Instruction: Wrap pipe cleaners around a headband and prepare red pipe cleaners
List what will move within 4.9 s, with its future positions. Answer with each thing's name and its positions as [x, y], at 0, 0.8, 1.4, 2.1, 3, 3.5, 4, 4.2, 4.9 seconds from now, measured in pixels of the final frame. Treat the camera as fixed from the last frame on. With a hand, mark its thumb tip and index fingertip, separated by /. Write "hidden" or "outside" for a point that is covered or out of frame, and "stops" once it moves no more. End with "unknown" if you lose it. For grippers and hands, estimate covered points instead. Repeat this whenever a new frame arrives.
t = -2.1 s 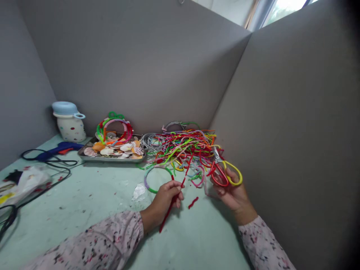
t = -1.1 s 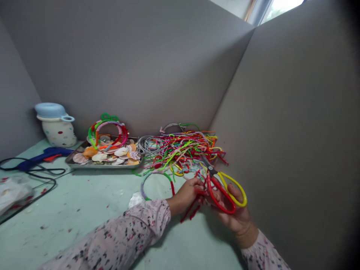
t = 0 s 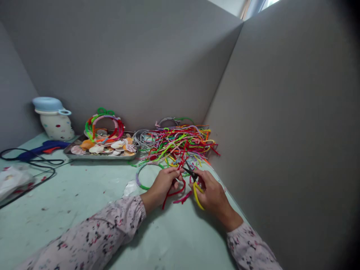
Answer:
left hand: [183, 173]/[184, 174] [183, 176]/[185, 182] [184, 177]/[186, 182] [183, 178]/[186, 182] [185, 176]/[187, 176] stops

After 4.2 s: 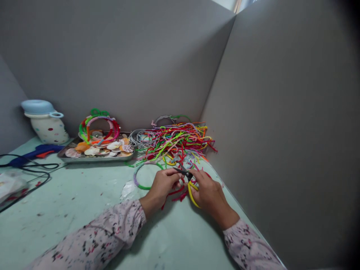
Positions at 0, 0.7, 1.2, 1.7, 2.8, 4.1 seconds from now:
red and yellow handled scissors: [192, 182] [192, 184] [196, 182] [194, 183] [194, 184] [207, 170]
right hand: [190, 184]/[189, 171] [189, 184]/[188, 172] [188, 181]/[191, 171] [188, 183]/[190, 170] [189, 184]/[188, 173] [204, 172]/[205, 162]

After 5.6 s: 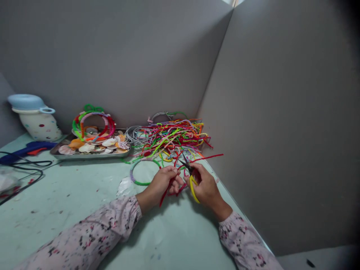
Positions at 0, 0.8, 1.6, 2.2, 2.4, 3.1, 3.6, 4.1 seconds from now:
red and yellow handled scissors: [193, 176] [190, 179] [190, 180] [190, 180] [190, 180] [192, 179] [204, 171] [201, 174]
long red pipe cleaner: [179, 170] [176, 170] [176, 169] [175, 169] [176, 169] [176, 168] [183, 178] [184, 182]
left hand: [180, 171]/[179, 174] [178, 170]/[179, 171] [179, 172]/[179, 170] [180, 171]/[181, 172] [180, 171]/[181, 172] [179, 168]/[179, 170] [186, 179]/[185, 182] [188, 180]/[188, 185]
right hand: [188, 178]/[189, 166] [190, 182]/[186, 168] [186, 182]/[184, 169] [184, 182]/[184, 170] [184, 182]/[184, 171] [184, 179]/[186, 168] [193, 168]/[196, 162] [191, 168]/[192, 165]

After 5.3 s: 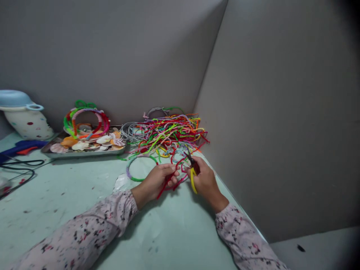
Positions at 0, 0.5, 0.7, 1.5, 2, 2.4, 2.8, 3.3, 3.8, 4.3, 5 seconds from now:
red and yellow handled scissors: [193, 169] [187, 175] [187, 175] [188, 175] [188, 176] [188, 176] [188, 176] [188, 175] [198, 165] [199, 167] [199, 171]
left hand: [179, 169]/[178, 171] [175, 171]/[180, 165] [175, 170]/[181, 164] [177, 170]/[179, 169] [176, 171]/[178, 171] [176, 170]/[179, 170] [176, 171]/[179, 170] [177, 171]/[179, 170] [175, 165]/[174, 167] [173, 164]/[173, 165] [176, 165]/[177, 165]
right hand: [188, 169]/[189, 159] [189, 176]/[182, 165] [189, 176]/[183, 164] [187, 175]/[183, 166] [190, 176]/[183, 167] [188, 176]/[182, 167] [187, 177]/[183, 168] [185, 175]/[181, 168] [192, 165]/[197, 156] [199, 170]/[202, 163] [199, 174]/[201, 171]

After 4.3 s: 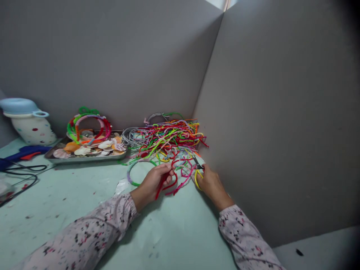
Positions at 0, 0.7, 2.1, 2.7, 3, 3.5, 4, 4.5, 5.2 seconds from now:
long red pipe cleaner: [170, 167] [172, 168] [167, 179] [169, 177] [167, 176] [169, 176] stops
left hand: [173, 168]/[173, 169] [176, 169]/[177, 168] [167, 180]/[169, 185] [167, 180]/[166, 185] [166, 179]/[166, 183] [166, 179]/[166, 184] [168, 182]/[170, 185] [170, 183]/[172, 188] [169, 185]/[172, 186]
right hand: [199, 174]/[202, 166] [199, 178]/[201, 174] [183, 145]/[183, 148] [192, 142]/[194, 145] [180, 150]/[177, 156] [173, 163]/[172, 169] [166, 172]/[169, 179] [166, 176]/[169, 182] [166, 175]/[168, 182]

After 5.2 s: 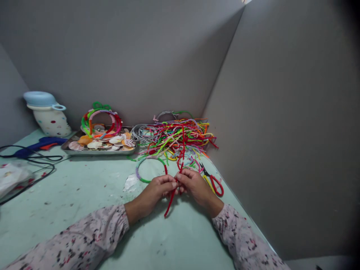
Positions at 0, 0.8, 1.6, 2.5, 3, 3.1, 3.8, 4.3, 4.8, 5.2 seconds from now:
red and yellow handled scissors: [211, 181] [207, 177] [200, 172] [186, 183] stops
long red pipe cleaner: [179, 177] [172, 173] stops
left hand: [179, 184]/[181, 186] [175, 179]/[172, 179] [174, 179]/[173, 178] [176, 179]/[176, 175] [174, 179]/[176, 174] [174, 179]/[176, 174] [174, 179]/[176, 176] [174, 178]/[174, 177] stops
right hand: [176, 175]/[177, 181] [208, 180]/[208, 172] [198, 177]/[195, 161] [189, 188]/[182, 172] [188, 188]/[182, 172] [188, 188]/[181, 172] [187, 189]/[180, 173] stops

